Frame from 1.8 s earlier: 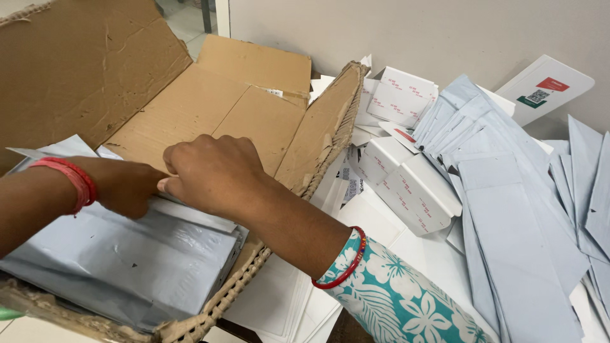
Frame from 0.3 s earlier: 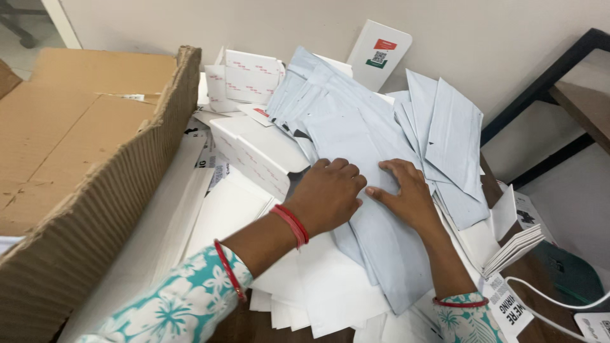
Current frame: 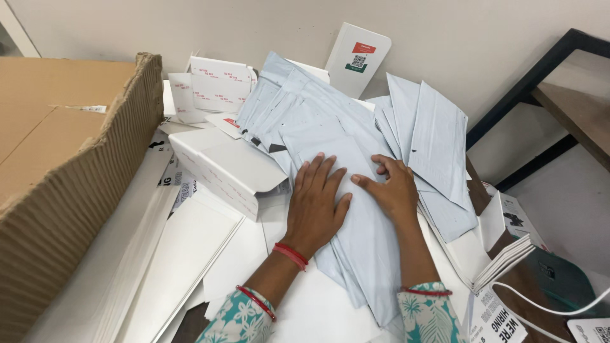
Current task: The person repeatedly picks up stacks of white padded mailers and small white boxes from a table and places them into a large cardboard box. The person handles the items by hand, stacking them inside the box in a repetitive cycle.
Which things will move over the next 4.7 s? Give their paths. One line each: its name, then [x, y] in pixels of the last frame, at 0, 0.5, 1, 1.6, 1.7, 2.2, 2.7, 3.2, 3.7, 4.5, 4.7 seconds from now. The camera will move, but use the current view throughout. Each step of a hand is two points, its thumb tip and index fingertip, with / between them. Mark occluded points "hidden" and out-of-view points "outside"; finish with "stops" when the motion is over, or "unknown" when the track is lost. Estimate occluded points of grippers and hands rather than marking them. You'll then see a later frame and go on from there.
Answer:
stack of pale blue-grey mailers: [360, 210] [368, 213] [333, 116] [326, 123] [327, 123] [327, 125] [366, 154] [316, 132] [335, 139] [321, 139] [324, 145]
left hand: [348, 195]/[342, 169] [344, 181]/[329, 151] [318, 138]/[319, 131] [300, 131]/[306, 126] [300, 132]/[306, 126] [299, 131]/[308, 125] [341, 154]/[336, 137] [276, 124]/[282, 118] [304, 129]/[309, 120] [274, 125]/[273, 116] [276, 127]/[276, 117]
right hand: [351, 183]/[374, 163] [379, 158]/[384, 167] [386, 153]/[387, 151] [361, 179]/[369, 174] [362, 178]/[370, 177] [377, 167]/[380, 169] [414, 140]/[398, 139] [311, 203]/[324, 176] [428, 156]/[421, 148] [378, 196]/[387, 172] [378, 192]/[386, 166]

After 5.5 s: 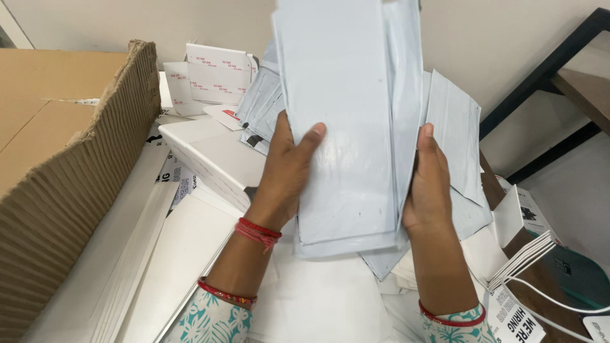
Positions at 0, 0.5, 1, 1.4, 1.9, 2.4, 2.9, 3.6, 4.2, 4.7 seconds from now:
stack of pale blue-grey mailers: [348, 124] [444, 91] [437, 95] [419, 82] [386, 54] hidden outside outside outside outside
left hand: [320, 125]/[308, 101] [360, 138]/[332, 97] [355, 152]/[332, 118] [338, 154]/[317, 134] [349, 99]/[301, 38] unknown
right hand: [421, 130]/[401, 124] [419, 141]/[453, 111] [417, 158]/[450, 126] [375, 166]/[384, 149] [373, 143]/[381, 135] outside/[31, 10] outside outside outside [300, 161]/[311, 142]

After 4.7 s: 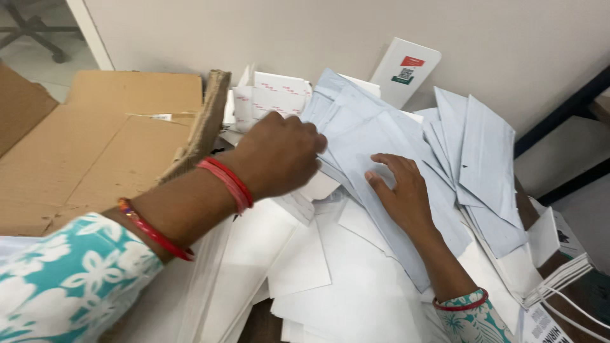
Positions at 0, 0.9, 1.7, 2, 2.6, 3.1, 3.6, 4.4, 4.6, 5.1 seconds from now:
stack of pale blue-grey mailers: [396, 191] [406, 191] [411, 153] [415, 160] [419, 162] [424, 167] [424, 168] [428, 166] [427, 162] [423, 166]
left hand: [315, 166]/[308, 155] [406, 190]/[402, 165] [391, 165]/[386, 161] [391, 166]/[387, 161] [391, 167]/[388, 162] [383, 164]/[396, 171] [396, 177]/[389, 164] [388, 168]/[386, 167] [381, 163]/[391, 166] [389, 167]/[386, 162]
right hand: [368, 173]/[376, 158] [436, 183]/[439, 186] [481, 191]/[493, 180] [454, 202]/[468, 186] [455, 196]/[473, 181] [413, 204]/[414, 190] [478, 185]/[490, 178] [463, 208]/[474, 184] [474, 214]/[476, 186] [563, 211]/[542, 202]

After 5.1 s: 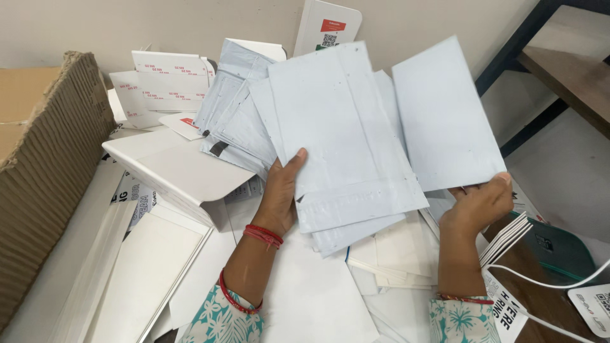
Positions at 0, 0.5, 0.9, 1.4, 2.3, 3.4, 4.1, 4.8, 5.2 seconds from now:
stack of pale blue-grey mailers: [341, 143] [320, 128] [364, 122] [452, 112] [454, 96] [433, 117] [336, 128] [335, 126] [313, 119]
left hand: [303, 149]/[307, 143] [298, 148]/[307, 148] [343, 164]/[337, 142] [353, 166]/[335, 123] [310, 170]/[324, 181] [330, 172]/[319, 173] [323, 157]/[314, 159] [320, 157]/[312, 167] [313, 158]/[307, 175]
right hand: [497, 172]/[477, 165] [305, 209]/[311, 193] [394, 159]/[393, 149] [390, 185]/[402, 154] [413, 177]/[410, 180] [379, 183]/[394, 163] [400, 182]/[434, 163] [434, 157]/[444, 145] [328, 187]/[338, 161]

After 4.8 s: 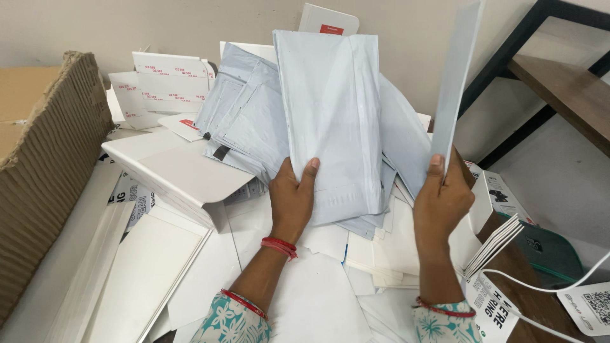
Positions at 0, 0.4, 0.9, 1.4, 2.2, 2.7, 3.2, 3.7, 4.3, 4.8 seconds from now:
stack of pale blue-grey mailers: [332, 129] [311, 121] [300, 128] [349, 102] [447, 82] [81, 68] hidden outside outside outside
left hand: [316, 159]/[308, 169] [309, 160]/[303, 177] [280, 156]/[287, 157] [337, 176]/[312, 171] [331, 170]/[311, 165] outside unknown
right hand: [427, 160]/[438, 149] [324, 189]/[334, 163] [339, 181]/[366, 170] [363, 170]/[369, 158] [352, 181]/[365, 160] [218, 150]/[261, 127] unknown

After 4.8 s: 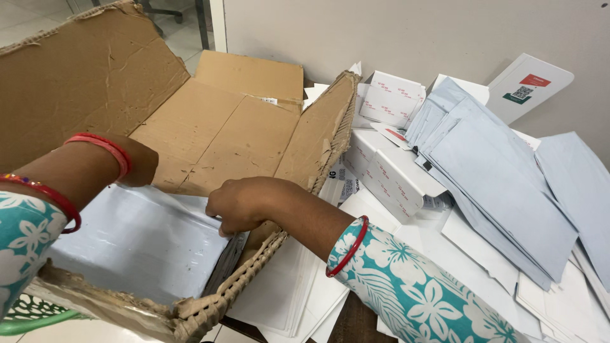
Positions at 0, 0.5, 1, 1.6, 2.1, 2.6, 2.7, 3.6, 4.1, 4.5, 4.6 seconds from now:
stack of pale blue-grey mailers: [133, 238] [143, 241] [139, 193] [139, 193] [139, 193] [139, 193] [139, 193] hidden hidden hidden hidden
pale blue-grey mailer: [503, 193] [503, 193] [503, 193] [503, 193] [503, 193] [503, 193] [503, 193] [503, 193] [503, 193] [532, 184] [566, 175]
large open cardboard box: [176, 157] [176, 157] [195, 157] [181, 158] [194, 165] [219, 168] [369, 149] stops
stack of long flat white card sheets: [291, 272] [291, 272] [291, 272] [290, 233] [323, 241] [310, 231] stops
left hand: [135, 189]/[153, 192] [160, 195]/[183, 197] [310, 181]/[296, 166] [262, 156]/[277, 129] [298, 175]/[305, 157] [344, 156]/[337, 128] [378, 154]/[376, 130] [504, 214]/[509, 198] [511, 201]/[510, 183] [521, 199]/[508, 167] [526, 201]/[505, 165]
right hand: [227, 236]/[222, 224] [243, 204]/[275, 199] [291, 213]/[308, 162] [256, 268]/[257, 235] [293, 242]/[299, 216] [386, 233]/[387, 217] [435, 217]/[439, 209] [501, 238]/[529, 204] [498, 237]/[537, 209] [550, 230]/[567, 218] [592, 226]/[597, 220]

